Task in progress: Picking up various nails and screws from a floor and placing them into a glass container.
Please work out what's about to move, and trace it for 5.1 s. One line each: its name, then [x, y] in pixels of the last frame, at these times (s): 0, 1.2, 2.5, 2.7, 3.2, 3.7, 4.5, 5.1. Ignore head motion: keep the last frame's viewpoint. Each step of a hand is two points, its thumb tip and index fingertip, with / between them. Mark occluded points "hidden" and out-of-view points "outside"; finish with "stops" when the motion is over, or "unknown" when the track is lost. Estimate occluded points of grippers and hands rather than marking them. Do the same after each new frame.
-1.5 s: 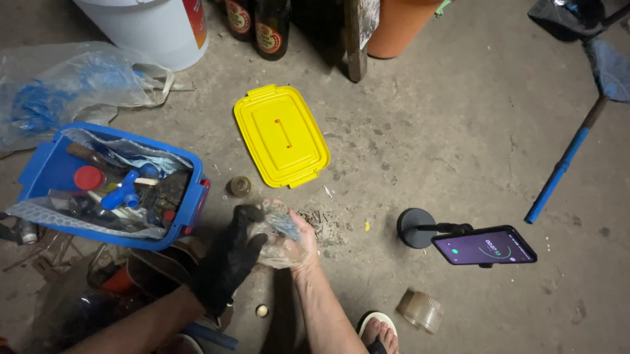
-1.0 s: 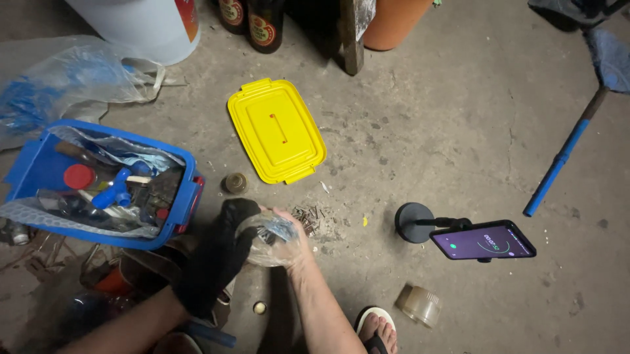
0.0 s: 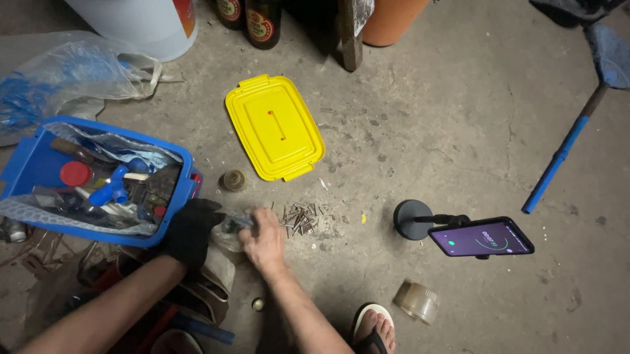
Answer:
small clear plastic bag of screws: [230, 233] [245, 225] [261, 223] [257, 225] [245, 235] [261, 213] [252, 208] [264, 206]
left hand: [217, 222]/[220, 214] [235, 208]/[234, 210] [246, 206]/[253, 207] [252, 218]/[251, 217] [242, 219]/[248, 215] [255, 216]/[242, 216] [230, 200]/[239, 198] [247, 210]/[238, 195]
right hand: [247, 228]/[250, 213] [252, 225]/[248, 208] [276, 213]/[269, 209] [274, 214]/[273, 210] [256, 225]/[253, 224] [276, 212]/[275, 212] [275, 210]/[269, 203] [285, 200]/[275, 194]

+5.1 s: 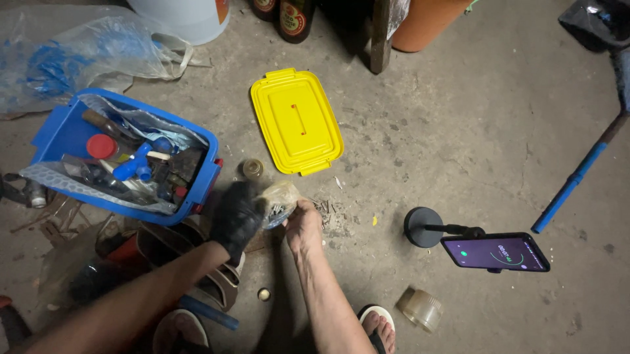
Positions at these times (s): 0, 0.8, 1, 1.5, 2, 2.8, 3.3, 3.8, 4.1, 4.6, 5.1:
small clear plastic bag of screws: [279, 204] [278, 205] [285, 209] [286, 211] [280, 209] [273, 217] [277, 206] [271, 215] stops
translucent plastic jar: [115, 154] [115, 154] [115, 154] [115, 154] [115, 154] [115, 154] hidden hidden hidden [216, 205] [313, 220]
red screw cap: [101, 147] [101, 147] [101, 147] [101, 147] [101, 147] [101, 147] [101, 147] [121, 160] [137, 170] [177, 198] [300, 213]
left hand: [262, 206]/[255, 190] [263, 205]/[256, 189] [266, 212]/[269, 203] [271, 224]/[276, 205] [262, 224]/[265, 197] [265, 227]/[266, 207] [153, 145]/[153, 138] [128, 129]/[107, 125] [111, 128]/[102, 117] [172, 231]/[187, 180] [298, 243]/[321, 193]
right hand: [299, 199]/[290, 193] [289, 202]/[287, 194] [296, 201]/[294, 191] [297, 199]/[287, 194] [298, 201]/[289, 196] [284, 205]/[272, 202] [294, 200]/[304, 193] [298, 203]/[303, 189] [300, 201]/[305, 188] [284, 186]/[259, 192] [336, 202]/[309, 205]

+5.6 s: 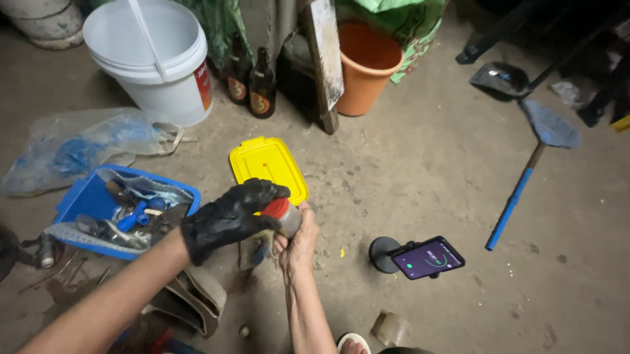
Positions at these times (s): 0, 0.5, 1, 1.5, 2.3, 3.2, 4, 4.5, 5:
small glass jar: [236, 207] [236, 207] [236, 207] [236, 207] hidden [310, 231] [257, 217] [253, 225] [277, 232]
translucent plastic jar: [286, 219] [293, 220] [301, 221] [313, 248] [300, 267] hidden [304, 260] stops
red screw cap: [276, 208] [281, 210] [268, 205] [278, 276] stops
left hand: [277, 223]/[284, 194] [290, 222]/[285, 192] [278, 214]/[269, 206] [264, 271]/[267, 257] [237, 213]/[243, 205] [286, 231]/[290, 199] [232, 208]/[231, 209] [236, 219]/[243, 219] [274, 238]/[279, 224]
right hand: [305, 206]/[290, 208] [310, 206]/[299, 209] [319, 213]/[306, 210] [323, 235]/[313, 238] [315, 260]/[297, 267] [325, 218]/[304, 218] [250, 224]/[262, 203] [265, 218]/[259, 218] [288, 224]/[272, 216]

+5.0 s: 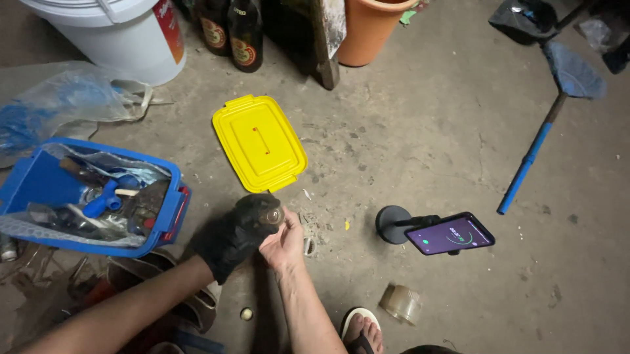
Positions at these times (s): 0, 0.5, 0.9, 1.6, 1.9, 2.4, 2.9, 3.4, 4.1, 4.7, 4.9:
small glass jar: [272, 216] [274, 220] [224, 206] [221, 213] [219, 216] [217, 220] hidden hidden hidden hidden hidden
translucent plastic jar: [308, 247] [306, 245] [304, 244] [303, 239] [303, 239] [290, 252] [282, 216] [284, 190] [279, 179] [268, 178] [270, 177]
crumpled white scrap of wrapper: hidden hidden hidden [330, 206] [327, 211] [322, 219] [322, 219] [322, 219] [322, 219] hidden hidden
left hand: [269, 226]/[274, 209] [271, 230]/[276, 212] [230, 208]/[226, 196] [222, 214]/[224, 190] [239, 223]/[242, 192] [274, 221]/[269, 203] [267, 198]/[279, 201] [249, 171]/[264, 173] [241, 167]/[266, 170] [241, 170]/[260, 166] [239, 170]/[259, 164]
right hand: [284, 206]/[264, 199] [291, 207]/[279, 209] [309, 242]/[317, 240] [321, 211]/[325, 213] [325, 220]/[321, 220] [302, 239]/[295, 244] [306, 203]/[294, 201] [308, 172]/[298, 163] [297, 164]/[300, 143] [286, 166]/[290, 146] [288, 166]/[290, 146]

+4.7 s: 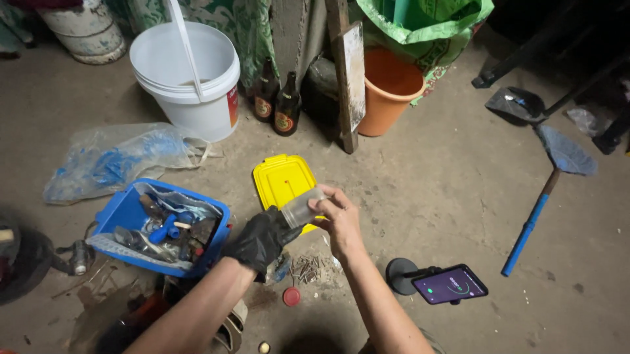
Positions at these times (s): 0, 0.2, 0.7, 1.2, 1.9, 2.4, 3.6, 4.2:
translucent plastic jar: [303, 207] [305, 207] [310, 208] [303, 209] [302, 210] [306, 210] [308, 215] [317, 213]
right hand: [314, 203]/[317, 189] [315, 203]/[318, 188] [324, 199]/[321, 193] [316, 203]/[314, 189] [317, 202]/[314, 189] [320, 200]/[316, 192] [319, 203]/[307, 210] [330, 197]/[319, 202]

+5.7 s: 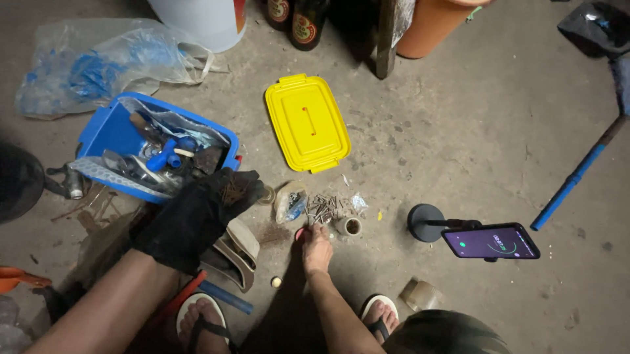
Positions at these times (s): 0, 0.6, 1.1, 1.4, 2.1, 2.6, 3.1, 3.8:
small glass jar: [266, 195] hidden hidden hidden hidden [385, 183] [391, 208] [367, 215]
handful of small rusty nails: [233, 191] [235, 187] [239, 189] [243, 190] [251, 189] [301, 173] [317, 185] hidden
left hand: [229, 179]/[249, 178] [226, 173]/[247, 171] [217, 180]/[233, 171] [230, 182]/[246, 174] [239, 169]/[258, 169] [295, 157]/[315, 158] [315, 166]/[332, 171] [329, 186]/[333, 184]
right hand: [306, 232]/[310, 229] [300, 222]/[305, 210] [271, 198]/[273, 196] [264, 191]/[262, 186] [261, 198]/[262, 183] [367, 184]/[377, 161] [363, 212]/[380, 185] [345, 219]/[359, 192]

